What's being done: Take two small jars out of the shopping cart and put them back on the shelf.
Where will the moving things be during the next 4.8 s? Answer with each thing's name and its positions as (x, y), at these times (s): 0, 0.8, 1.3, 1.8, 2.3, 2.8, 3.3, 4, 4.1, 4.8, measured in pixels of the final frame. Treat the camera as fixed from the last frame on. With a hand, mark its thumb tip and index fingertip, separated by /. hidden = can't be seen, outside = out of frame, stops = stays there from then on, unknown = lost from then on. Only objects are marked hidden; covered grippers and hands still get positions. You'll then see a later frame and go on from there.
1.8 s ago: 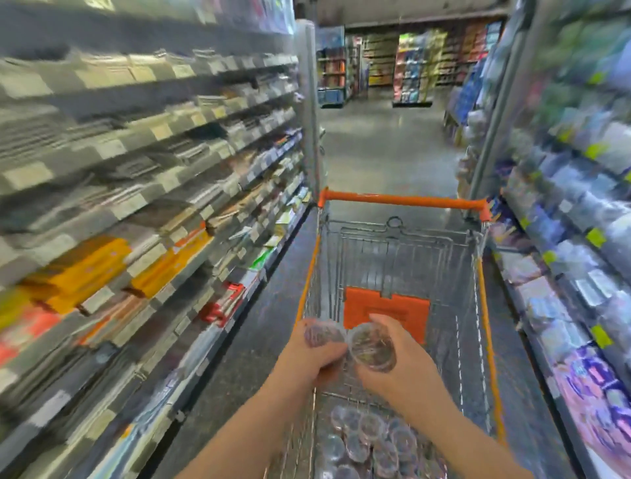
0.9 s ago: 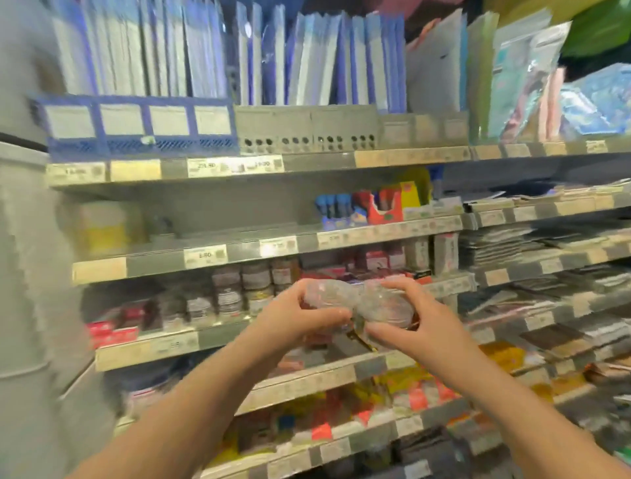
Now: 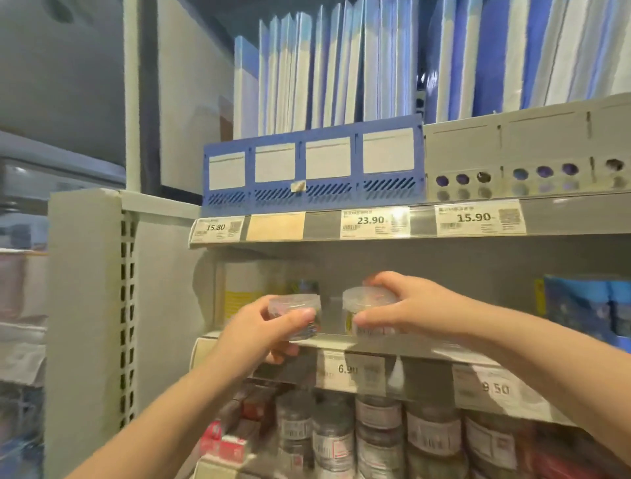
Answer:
small clear jar of paper clips: (370, 310) (302, 312) (300, 308) (297, 309) stops
small clear jar of paper clips: (295, 315) (272, 292) (270, 297) (274, 302) (301, 277) (298, 290) stops
left hand: (312, 309)/(305, 305) (289, 287)/(264, 298) (286, 292)/(256, 302) (290, 291)/(261, 301) (294, 304)/(255, 270) (251, 298)/(259, 284) (251, 300)/(255, 299) (259, 316)/(269, 311) (258, 324)/(270, 313) unknown
right hand: (348, 316)/(354, 278) (286, 314)/(303, 309) (282, 320)/(295, 309) (266, 295)/(270, 292) (289, 269)/(300, 270) (289, 286)/(305, 269) (282, 294)/(302, 271) (324, 282)/(331, 293) (335, 293)/(342, 304) unknown

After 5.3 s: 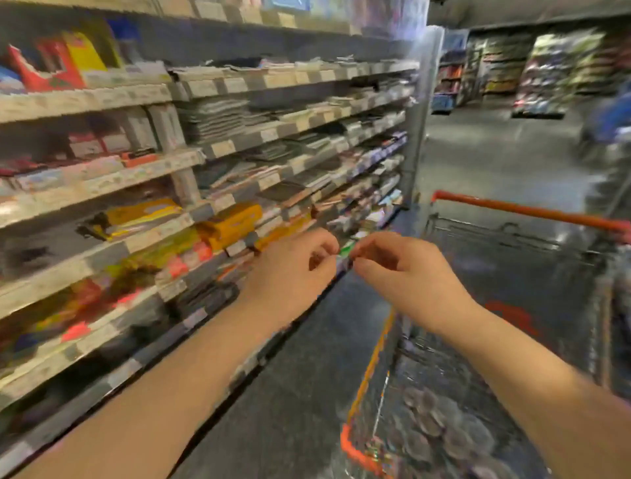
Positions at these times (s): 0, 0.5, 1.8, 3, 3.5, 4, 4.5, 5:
small clear jar of paper clips: hidden hidden outside (505, 308) (241, 156) outside outside outside
small clear jar of paper clips: hidden hidden (397, 463) (461, 315) (168, 177) outside outside outside
left hand: (329, 256)/(339, 249) (509, 359)/(512, 350) (391, 478)/(402, 460) (487, 332)/(467, 310) (199, 183)/(170, 160) outside outside outside
right hand: (352, 261)/(348, 265) (553, 397)/(545, 378) outside (492, 332)/(504, 286) (198, 176)/(228, 113) outside outside outside

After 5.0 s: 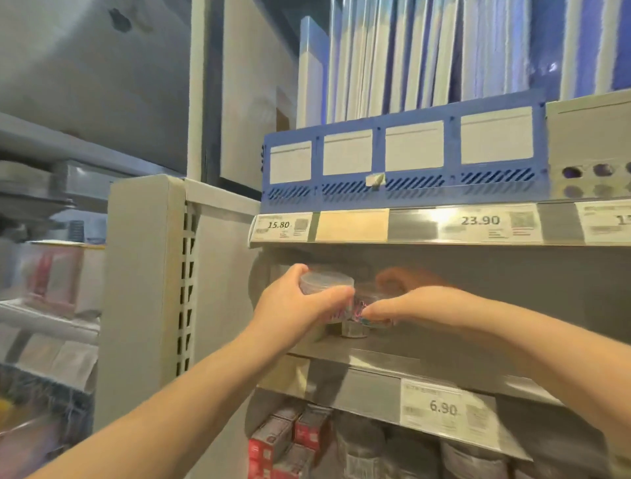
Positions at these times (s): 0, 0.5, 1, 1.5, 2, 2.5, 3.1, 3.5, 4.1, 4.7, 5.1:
small clear jar of paper clips: (375, 309) (348, 335) (335, 333) (342, 336) (342, 336) (342, 336) (342, 336) (342, 336) hidden hidden hidden
small clear jar of paper clips: (326, 295) (323, 305) (312, 298) (335, 296) (351, 290) (342, 306) (346, 305) (346, 307) (353, 313) hidden hidden
left hand: (354, 288)/(326, 279) (349, 290)/(315, 292) (332, 283)/(305, 291) (357, 284)/(329, 289) (312, 265)/(318, 282) (310, 278)/(315, 302) (316, 281)/(315, 308) (316, 290)/(315, 308) (423, 314)/(436, 336) unknown
right hand: (358, 313)/(367, 288) (331, 341)/(343, 327) (323, 339)/(345, 317) (334, 317)/(332, 274) (336, 297)/(344, 266) (333, 331)/(345, 288) (331, 319)/(350, 307) (324, 320)/(340, 307) (465, 343)/(451, 338) unknown

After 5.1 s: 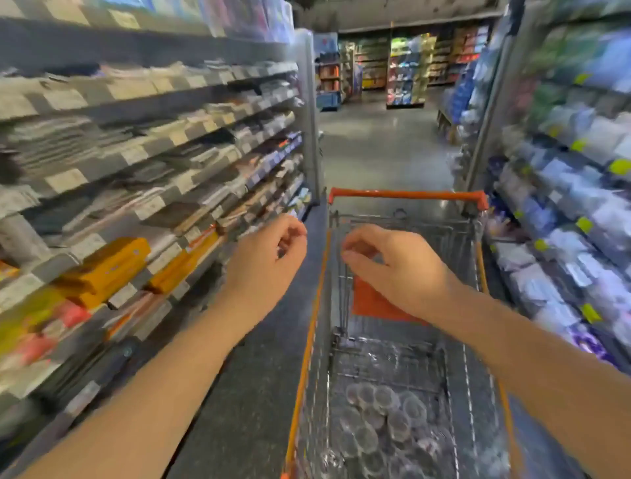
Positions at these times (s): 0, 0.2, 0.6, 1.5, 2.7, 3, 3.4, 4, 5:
small clear jar of paper clips: hidden (336, 458) (336, 458) (338, 457) (340, 401) (342, 403) (347, 378) (370, 291) hidden
small clear jar of paper clips: hidden hidden hidden (366, 385) (349, 395) (345, 396) (348, 366) (399, 281) outside
left hand: (305, 233)/(310, 235) (375, 285)/(379, 280) (385, 358)/(385, 352) (341, 461)/(330, 442) (350, 407)/(336, 394) (352, 409)/(337, 396) (356, 382)/(341, 375) (385, 292)/(366, 283) unknown
right hand: (343, 252)/(337, 247) (411, 310)/(405, 305) (409, 370)/(410, 368) (369, 398)/(369, 388) (341, 410)/(352, 392) (344, 407)/(345, 391) (343, 373)/(343, 359) (394, 293)/(400, 265) unknown

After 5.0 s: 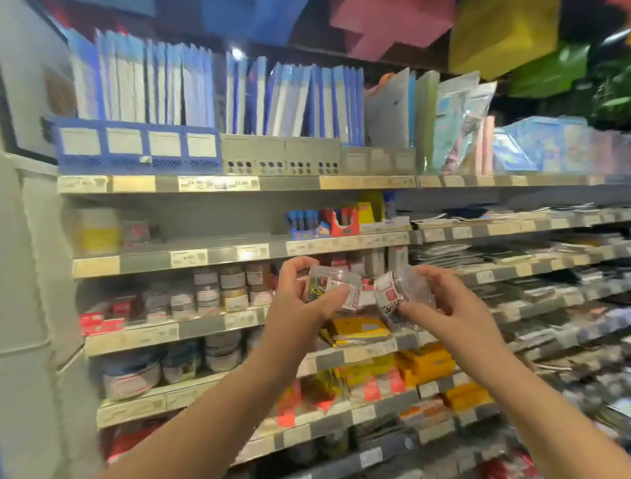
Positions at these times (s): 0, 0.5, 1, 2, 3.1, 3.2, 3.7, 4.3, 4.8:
small clear jar of paper clips: (332, 287) (182, 245) (149, 225) (145, 217) (161, 217) (159, 217) (171, 226) stops
small clear jar of paper clips: (402, 292) (220, 247) (180, 226) (171, 238) hidden hidden (171, 238) stops
left hand: (348, 291)/(327, 266) (198, 249)/(189, 231) (162, 226)/(150, 212) (152, 219)/(143, 207) (173, 222)/(161, 205) (176, 223)/(158, 203) (139, 226)/(141, 210) stops
right hand: (396, 304)/(407, 274) (214, 250)/(219, 233) (172, 227)/(172, 217) (165, 238)/(172, 227) (155, 222)/(149, 212) (154, 221)/(152, 211) (165, 223)/(173, 219) (161, 231)/(169, 218) (161, 233)/(169, 217)

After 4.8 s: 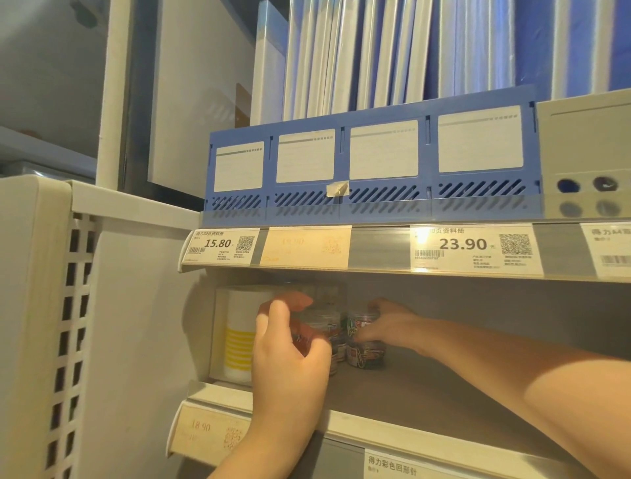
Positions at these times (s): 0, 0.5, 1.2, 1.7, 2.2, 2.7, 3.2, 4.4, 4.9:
right hand: (350, 337)/(366, 301) (368, 315)/(388, 279) unknown

